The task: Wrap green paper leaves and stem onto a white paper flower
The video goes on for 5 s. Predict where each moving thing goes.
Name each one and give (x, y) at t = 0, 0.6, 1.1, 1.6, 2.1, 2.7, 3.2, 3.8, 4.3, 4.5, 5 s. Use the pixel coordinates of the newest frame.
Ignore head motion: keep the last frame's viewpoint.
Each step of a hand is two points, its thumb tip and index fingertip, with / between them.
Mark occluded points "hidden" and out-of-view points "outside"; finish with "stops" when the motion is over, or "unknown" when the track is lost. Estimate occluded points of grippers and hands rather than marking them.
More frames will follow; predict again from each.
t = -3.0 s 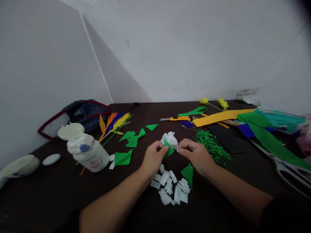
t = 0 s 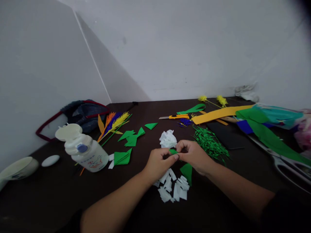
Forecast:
green crepe paper triangle: (173, 152) (171, 149) (173, 150) (176, 155) (177, 154) (176, 158) (178, 157) (178, 156) (173, 159) (177, 158) (177, 159)
left hand: (177, 156)/(176, 161) (172, 150)/(174, 155) (175, 156)/(178, 156) (177, 158)/(178, 159) (177, 155)/(179, 155) (175, 159)/(175, 161) (178, 156)/(179, 162) (176, 156)/(179, 158) (181, 166)/(179, 157) (175, 159)/(177, 161) (177, 162)/(174, 161)
right hand: (176, 156)/(179, 153) (176, 150)/(172, 153) (179, 152)/(178, 152) (180, 155)/(177, 157) (180, 154)/(179, 156) (179, 158)/(177, 159) (182, 158)/(178, 161) (182, 158)/(179, 159) (181, 159)/(179, 160) (181, 159)/(179, 161) (180, 161)/(175, 160)

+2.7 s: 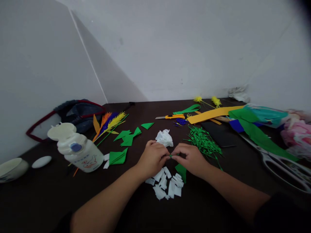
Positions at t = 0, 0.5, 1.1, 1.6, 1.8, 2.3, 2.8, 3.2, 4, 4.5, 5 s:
left hand: (170, 157)/(170, 159) (173, 154)/(174, 160) (171, 155)/(174, 157) (175, 164)/(173, 155) (170, 157)/(172, 159) (172, 161)/(169, 160) (172, 161)/(169, 156) (172, 156)/(172, 162) (171, 155)/(171, 160) (172, 157)/(173, 161) (172, 161)/(167, 159)

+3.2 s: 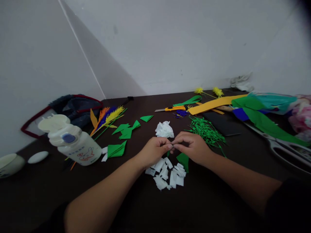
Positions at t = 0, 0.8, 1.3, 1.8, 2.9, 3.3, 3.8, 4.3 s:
left hand: (173, 146)/(172, 153) (172, 146)/(171, 151) (173, 147)/(173, 152) (172, 152)/(167, 150) (172, 149)/(169, 151) (171, 152)/(166, 149) (172, 150)/(168, 149) (172, 149)/(169, 152)
right hand: (176, 147)/(172, 147) (176, 146)/(173, 147) (176, 146)/(172, 146) (176, 149)/(174, 149) (174, 147)/(173, 148) (174, 147)/(171, 146) (174, 143)/(176, 146) (178, 135)/(174, 140)

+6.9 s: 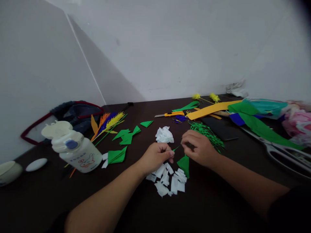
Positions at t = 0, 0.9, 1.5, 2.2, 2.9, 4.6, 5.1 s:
green crepe paper triangle: (174, 150) (174, 150) (177, 152) (177, 151) (177, 148) (166, 139) (168, 142)
left hand: (174, 152)/(172, 160) (175, 152)/(174, 159) (178, 155)/(178, 163) (177, 155)/(177, 164) (177, 150)/(176, 156) (166, 141)/(166, 147) (173, 153)/(173, 153)
right hand: (187, 146)/(183, 147) (179, 146)/(179, 149) (177, 144)/(185, 154) (177, 143)/(185, 150) (177, 141)/(180, 148) unknown

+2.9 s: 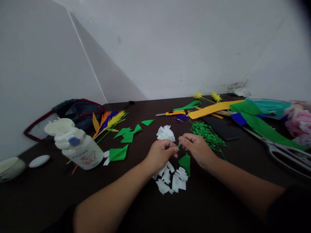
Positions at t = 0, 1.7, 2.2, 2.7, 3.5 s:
green crepe paper triangle: (178, 146) (167, 137) (170, 141) (172, 144) (178, 145)
left hand: (179, 148)/(178, 155) (167, 140)/(168, 146) (174, 151)/(175, 151) (171, 143)/(171, 149) (180, 148)/(178, 153)

